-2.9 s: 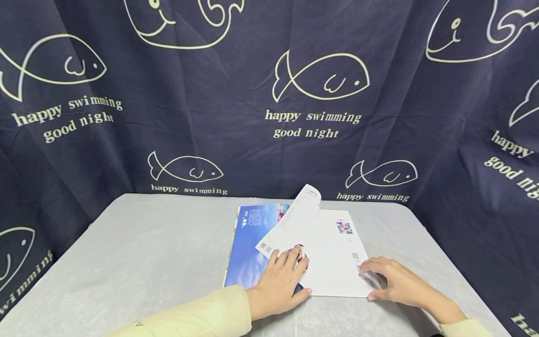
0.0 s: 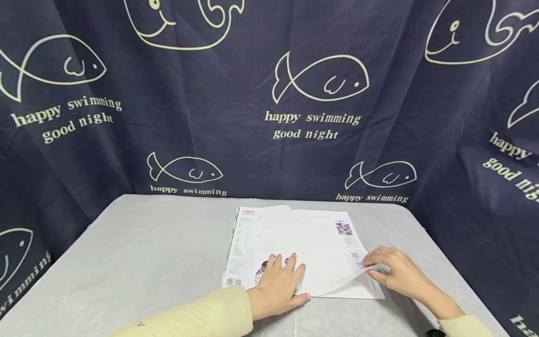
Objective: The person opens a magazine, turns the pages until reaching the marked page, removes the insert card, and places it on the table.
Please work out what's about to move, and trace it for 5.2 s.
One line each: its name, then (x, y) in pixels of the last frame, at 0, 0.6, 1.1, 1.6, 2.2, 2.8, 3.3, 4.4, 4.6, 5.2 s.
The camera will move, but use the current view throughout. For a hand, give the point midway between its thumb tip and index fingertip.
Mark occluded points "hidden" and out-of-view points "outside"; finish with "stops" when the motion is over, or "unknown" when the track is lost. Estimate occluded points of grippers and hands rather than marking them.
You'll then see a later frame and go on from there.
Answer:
left hand: (312, 282) (312, 285) (312, 283) (311, 281) (312, 279) (311, 276) (311, 271) (315, 271) (315, 272) (316, 277)
right hand: (372, 270) (370, 263) (370, 263) (373, 253) (373, 255) (367, 271) (365, 279) (364, 285) (366, 286) (370, 283)

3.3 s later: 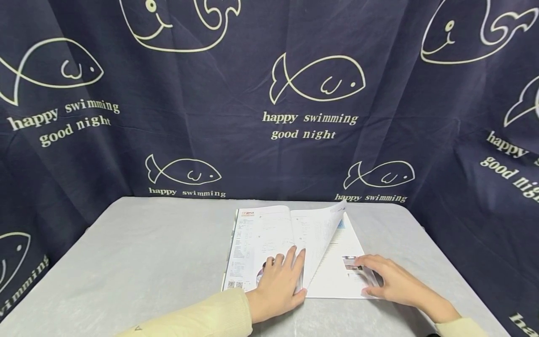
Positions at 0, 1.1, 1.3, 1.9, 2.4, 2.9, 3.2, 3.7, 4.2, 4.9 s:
left hand: (310, 271) (314, 271) (314, 273) (315, 278) (310, 275) (312, 276) (314, 279) (312, 279) (310, 282) (315, 285)
right hand: (364, 280) (363, 285) (365, 287) (369, 284) (372, 283) (374, 281) (374, 282) (374, 284) (375, 283) (372, 273)

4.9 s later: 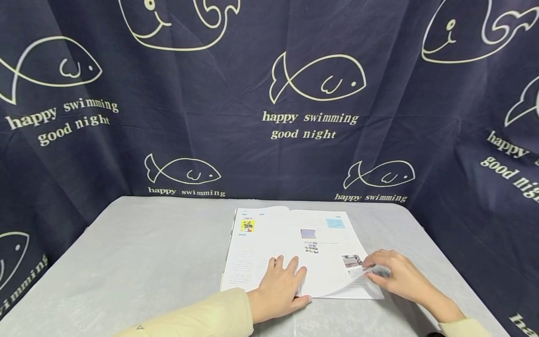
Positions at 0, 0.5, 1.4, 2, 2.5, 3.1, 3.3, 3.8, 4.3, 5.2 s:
left hand: (314, 285) (315, 287) (315, 283) (312, 279) (313, 273) (313, 268) (313, 268) (315, 272) (316, 275) (313, 276)
right hand: (372, 273) (371, 268) (368, 263) (371, 253) (367, 261) (365, 271) (364, 273) (366, 278) (365, 283) (367, 288)

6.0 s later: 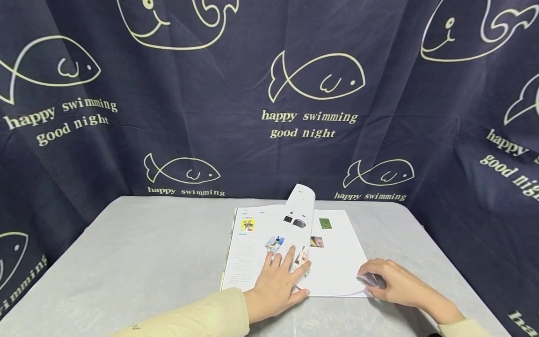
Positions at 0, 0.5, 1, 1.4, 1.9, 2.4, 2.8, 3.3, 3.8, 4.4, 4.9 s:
right hand: (369, 285) (371, 285) (372, 284) (372, 279) (372, 274) (371, 269) (371, 266) (370, 265) (371, 262) (375, 254) (369, 265)

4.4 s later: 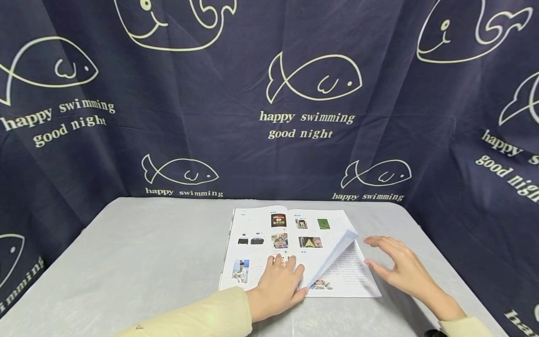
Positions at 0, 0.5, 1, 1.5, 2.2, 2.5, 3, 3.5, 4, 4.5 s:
left hand: (309, 281) (309, 275) (311, 268) (314, 269) (311, 271) (313, 273) (311, 274) (309, 274) (310, 274) (312, 278)
right hand: (372, 254) (366, 265) (364, 275) (363, 282) (363, 287) (363, 287) (366, 288) stops

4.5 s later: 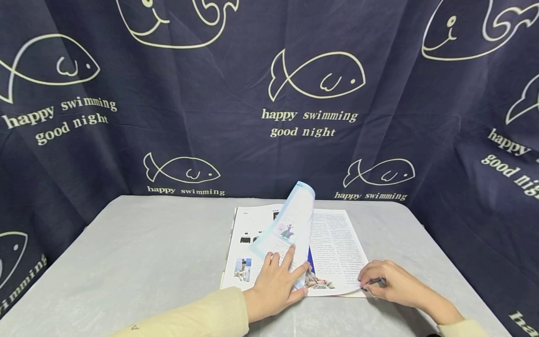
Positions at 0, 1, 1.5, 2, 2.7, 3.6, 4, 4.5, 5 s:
right hand: (370, 290) (372, 288) (371, 287) (366, 281) (371, 268) (369, 263) (369, 262) (369, 249) (366, 255)

